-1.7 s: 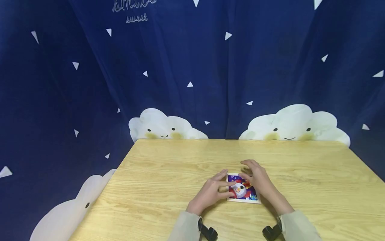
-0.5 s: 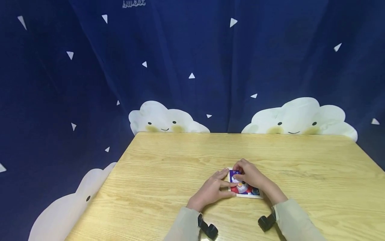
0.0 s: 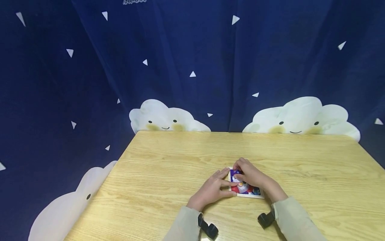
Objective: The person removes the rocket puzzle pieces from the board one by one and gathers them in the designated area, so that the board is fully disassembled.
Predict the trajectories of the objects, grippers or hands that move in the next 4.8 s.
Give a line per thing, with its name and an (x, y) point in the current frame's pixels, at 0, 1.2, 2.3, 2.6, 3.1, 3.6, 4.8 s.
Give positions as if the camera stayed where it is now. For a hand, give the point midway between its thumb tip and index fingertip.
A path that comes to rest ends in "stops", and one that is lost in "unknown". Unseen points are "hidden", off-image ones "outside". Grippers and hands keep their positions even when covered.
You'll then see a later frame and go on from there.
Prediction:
purple corner puzzle piece: (234, 173) (235, 172) (235, 172) (237, 172) (243, 172) (249, 172) (267, 173)
right hand: (235, 172) (237, 171) (238, 169) (240, 168) (246, 168) (252, 169) (270, 170)

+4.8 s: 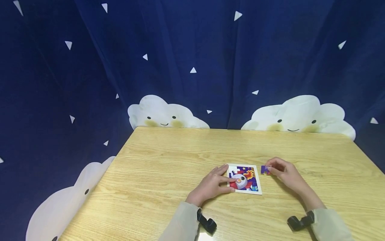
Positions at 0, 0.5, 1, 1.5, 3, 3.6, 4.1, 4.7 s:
right hand: (268, 167) (274, 167) (274, 168) (273, 169) (269, 166) (255, 167) (246, 168) (242, 169)

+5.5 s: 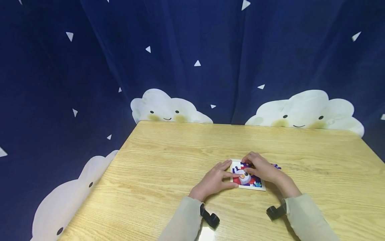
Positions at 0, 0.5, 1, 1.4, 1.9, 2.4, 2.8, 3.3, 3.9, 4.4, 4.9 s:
purple and red puzzle piece: (245, 165) (245, 166) (245, 165) (245, 166) (245, 165) (246, 165) (246, 165) (247, 165) (247, 165) (249, 165) (254, 166)
right hand: (244, 166) (244, 166) (245, 166) (245, 166) (245, 165) (245, 165) (245, 165) (247, 165) (248, 163) (250, 161) (257, 161)

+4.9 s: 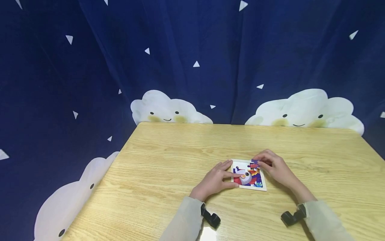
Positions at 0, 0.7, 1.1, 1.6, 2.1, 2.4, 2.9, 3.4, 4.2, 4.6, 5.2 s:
purple and red puzzle piece: (254, 165) (271, 166) (277, 167) (284, 167) (293, 168) (293, 168) (293, 168) (292, 168) hidden hidden (292, 167)
right hand: (257, 160) (271, 162) (278, 163) (286, 164) (293, 164) (294, 163) (294, 162) (293, 163) (282, 163) (268, 164) (255, 165)

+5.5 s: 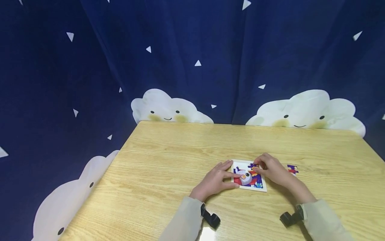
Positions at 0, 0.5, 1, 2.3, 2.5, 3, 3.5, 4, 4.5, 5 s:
puzzle piece with orange flame: (254, 168) (255, 168) (254, 168) (255, 168) (255, 168) (255, 168) (256, 169) (257, 166) (259, 165) (268, 166)
right hand: (255, 167) (255, 168) (256, 167) (255, 168) (255, 168) (256, 168) (259, 165) (259, 161) (261, 160) (270, 161)

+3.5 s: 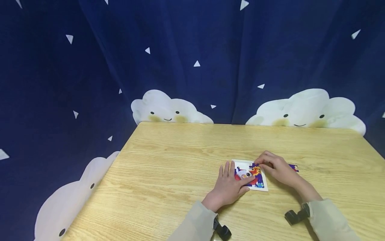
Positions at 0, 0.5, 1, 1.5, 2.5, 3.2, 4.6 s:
puzzle piece with orange flame: (256, 168) (257, 165) (259, 165) (269, 165) (290, 168) (309, 168) (310, 169)
right hand: (259, 164) (259, 161) (261, 160) (270, 160) (292, 163) (311, 164) (313, 165)

